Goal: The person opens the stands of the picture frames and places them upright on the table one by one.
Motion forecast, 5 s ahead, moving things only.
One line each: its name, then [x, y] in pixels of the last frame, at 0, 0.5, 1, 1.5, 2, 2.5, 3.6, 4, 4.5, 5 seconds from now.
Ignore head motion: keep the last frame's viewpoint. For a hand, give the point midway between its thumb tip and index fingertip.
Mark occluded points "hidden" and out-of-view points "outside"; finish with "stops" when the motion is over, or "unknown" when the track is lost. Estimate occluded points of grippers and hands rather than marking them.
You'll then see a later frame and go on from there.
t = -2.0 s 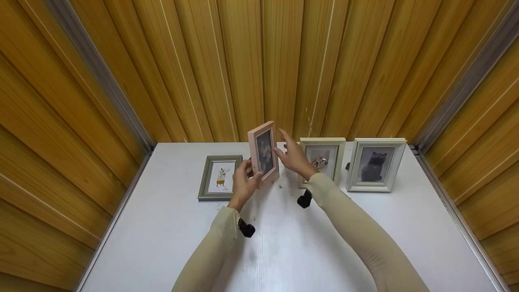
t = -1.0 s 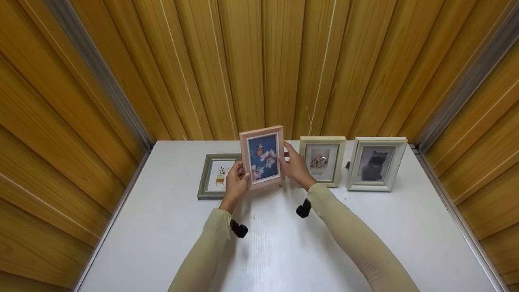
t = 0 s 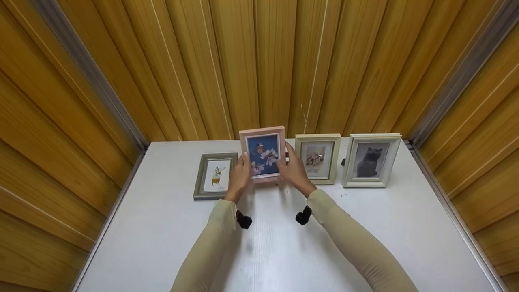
right hand: [285, 153] [286, 154] [286, 155] [285, 159] [287, 161] [288, 161] [272, 162] [258, 167] [243, 172] [234, 172]

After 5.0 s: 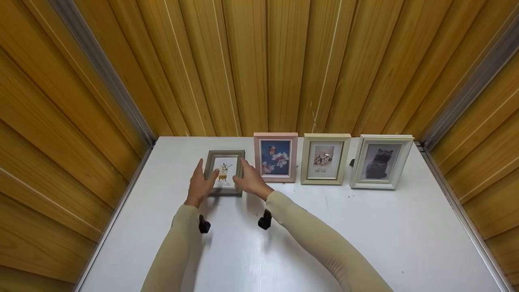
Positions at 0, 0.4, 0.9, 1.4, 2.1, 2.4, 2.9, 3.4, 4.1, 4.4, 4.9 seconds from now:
gray picture frame: [225, 173] [224, 172] [224, 172] [225, 178] [226, 180] [226, 180] [226, 179] [223, 168] [220, 158] stops
left hand: [214, 167] [209, 170] [211, 177] [211, 188] [212, 192] [211, 192] [211, 188] [209, 177] [207, 170] stops
right hand: [241, 169] [239, 171] [240, 174] [244, 182] [249, 185] [250, 186] [250, 185] [248, 176] [246, 163] stops

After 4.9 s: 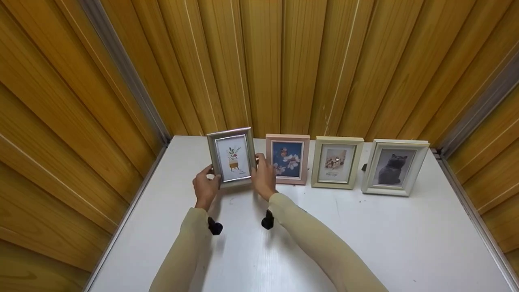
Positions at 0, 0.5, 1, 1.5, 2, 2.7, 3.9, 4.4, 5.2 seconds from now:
gray picture frame: [234, 158] [234, 159] [232, 158] [235, 158] [234, 157] [239, 150] [247, 149] [247, 151] [251, 157]
left hand: [221, 172] [221, 175] [222, 175] [228, 176] [226, 176] [234, 169] [243, 167] [249, 168] [253, 174]
right hand: [258, 163] [259, 163] [255, 162] [256, 161] [255, 158] [235, 138] [234, 136] [239, 136] [249, 138]

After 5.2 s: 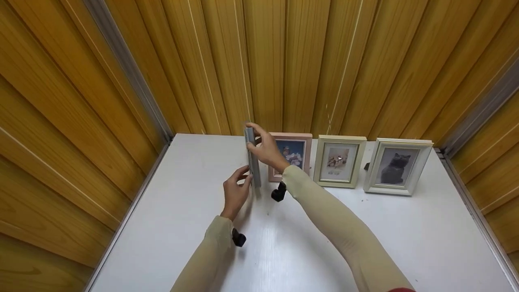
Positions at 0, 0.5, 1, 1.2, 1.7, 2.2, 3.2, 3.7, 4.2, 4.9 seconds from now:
gray picture frame: [253, 156] [255, 156] [254, 155] [254, 155] [254, 156] [253, 156] [246, 155] [244, 155] [242, 154] [237, 150]
left hand: [255, 173] [258, 174] [250, 173] [245, 173] [237, 172] [237, 170] [253, 169] [252, 172] [251, 172] [240, 170]
right hand: [251, 136] [254, 137] [254, 137] [254, 137] [254, 138] [252, 137] [242, 138] [240, 140] [239, 142] [250, 142]

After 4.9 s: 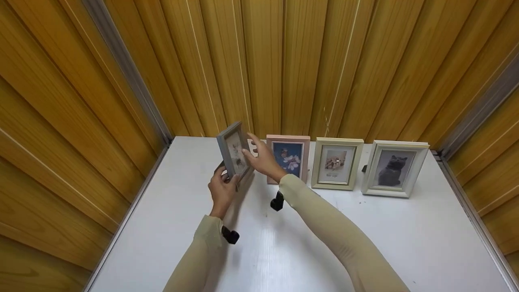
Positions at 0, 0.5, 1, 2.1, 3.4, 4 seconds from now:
left hand: [238, 172] [224, 175] [223, 177] [222, 159] [227, 158] [227, 158]
right hand: [249, 144] [257, 148] [258, 152] [259, 155] [259, 160] [261, 160]

